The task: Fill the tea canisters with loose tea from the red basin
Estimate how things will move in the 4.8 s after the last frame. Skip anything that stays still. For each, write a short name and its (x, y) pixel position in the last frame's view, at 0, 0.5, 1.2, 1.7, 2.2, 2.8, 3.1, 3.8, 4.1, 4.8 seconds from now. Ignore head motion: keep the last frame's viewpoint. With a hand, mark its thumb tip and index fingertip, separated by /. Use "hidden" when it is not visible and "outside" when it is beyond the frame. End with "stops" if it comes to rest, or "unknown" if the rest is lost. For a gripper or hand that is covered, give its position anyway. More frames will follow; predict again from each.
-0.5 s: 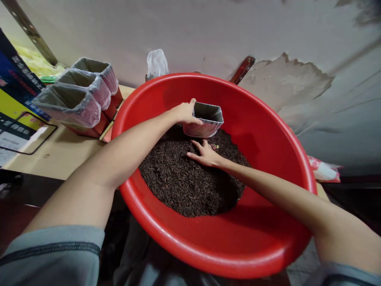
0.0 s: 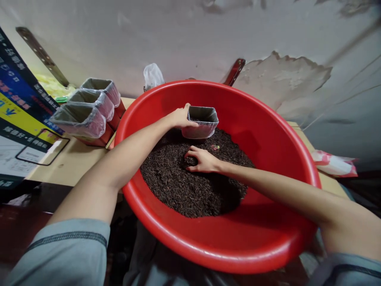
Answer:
right hand: (187, 169)/(184, 160) (198, 145)/(193, 139) (203, 97)/(205, 91) (204, 103)/(203, 98) (204, 133)/(207, 123) (181, 178)/(182, 162) (184, 173)/(180, 168) (194, 117)/(193, 113) (196, 112)/(193, 112) (186, 171)/(190, 162)

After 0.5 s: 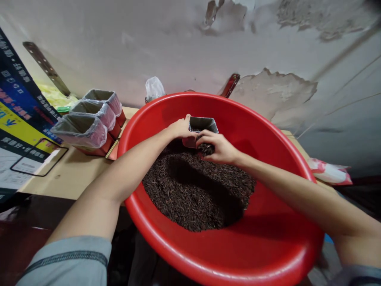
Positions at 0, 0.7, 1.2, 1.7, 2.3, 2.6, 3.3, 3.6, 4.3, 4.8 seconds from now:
right hand: (200, 155)/(195, 149) (203, 108)/(205, 102) (204, 113)/(203, 109) (205, 142)/(207, 132) (183, 187)/(183, 171) (186, 183)/(181, 177) (194, 126)/(193, 122) (197, 122)/(194, 122) (188, 180)/(192, 171) (190, 183)/(189, 177)

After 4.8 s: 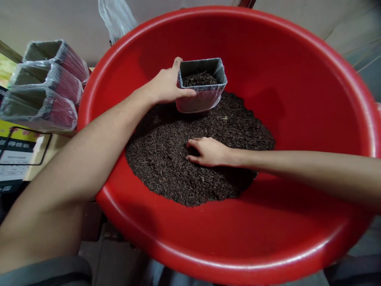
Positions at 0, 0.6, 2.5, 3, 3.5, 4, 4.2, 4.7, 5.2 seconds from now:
red rectangular tea canister: (201, 86) (198, 91) (195, 91) stops
right hand: (187, 158)/(186, 151) (182, 61)/(186, 52) (244, 86)/(248, 88) (246, 86)/(244, 86) (228, 88)/(229, 70) (194, 103)/(196, 68) (193, 107)/(196, 72) (199, 98)/(200, 61) unknown

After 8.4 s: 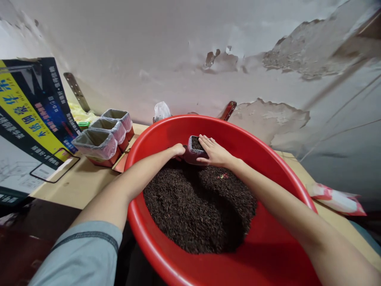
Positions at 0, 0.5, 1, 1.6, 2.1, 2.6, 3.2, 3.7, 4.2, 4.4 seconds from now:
red rectangular tea canister: (197, 151) (197, 151) (197, 151) (197, 151) (197, 151) (197, 151) (206, 159) (189, 200) (205, 237) (210, 214)
clear plastic liner bag: (196, 155) (201, 152) (207, 134) (208, 134) (208, 133) (209, 141) (212, 138) (191, 168) (199, 194) (208, 171)
left hand: (188, 153)/(190, 153) (189, 150)/(190, 150) (191, 108)/(194, 100) (197, 134)/(198, 120) (192, 138)/(191, 127) (204, 142)/(210, 143) (190, 173)/(185, 142) unknown
right hand: (197, 153)/(197, 135) (206, 147)/(208, 152) (238, 123)/(235, 116) (227, 140)/(220, 137) (232, 140)/(228, 126) (200, 144)/(198, 138) (216, 143)/(215, 140) (193, 172)/(183, 155) (196, 189)/(178, 171) (200, 164)/(204, 162)

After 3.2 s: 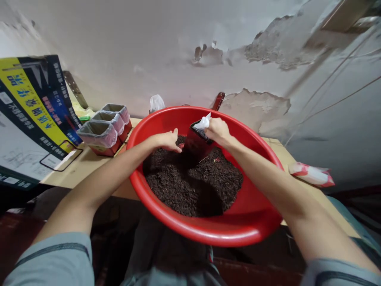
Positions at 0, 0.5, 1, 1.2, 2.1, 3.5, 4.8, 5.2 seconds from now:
red rectangular tea canister: (197, 143) (182, 170) (194, 190) (199, 181) (176, 187) (190, 184) (185, 193) (184, 191)
clear plastic liner bag: (202, 126) (181, 151) (185, 170) (196, 154) (177, 186) (187, 184) (181, 185) (183, 183)
right hand: (205, 129)/(205, 127) (185, 150)/(176, 138) (186, 161)/(171, 149) (191, 145)/(195, 144) (189, 194)/(183, 191) (193, 215)/(183, 205) (187, 214)/(187, 208) (188, 215)/(185, 210)

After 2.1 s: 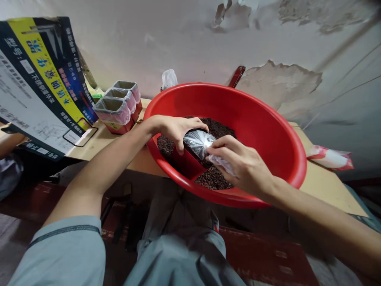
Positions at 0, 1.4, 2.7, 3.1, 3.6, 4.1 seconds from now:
red rectangular tea canister: (193, 156) (210, 150) (201, 158) (202, 157) (208, 160) (211, 157)
clear plastic liner bag: (204, 146) (211, 151) (203, 154) (203, 153) (216, 160) hidden
black and gold canister lid: (141, 119) (141, 119) (140, 127) (137, 126) (215, 131) (251, 141)
left hand: (182, 153)/(210, 134) (203, 157)/(207, 159) (142, 137)/(143, 136) (132, 126)/(129, 129) (203, 110)/(186, 115) (214, 135)/(209, 132)
right hand: (211, 158)/(205, 156) (214, 177)/(204, 168) (206, 177)/(206, 173) (208, 178)/(206, 173) (215, 179)/(208, 177) (211, 182)/(237, 147)

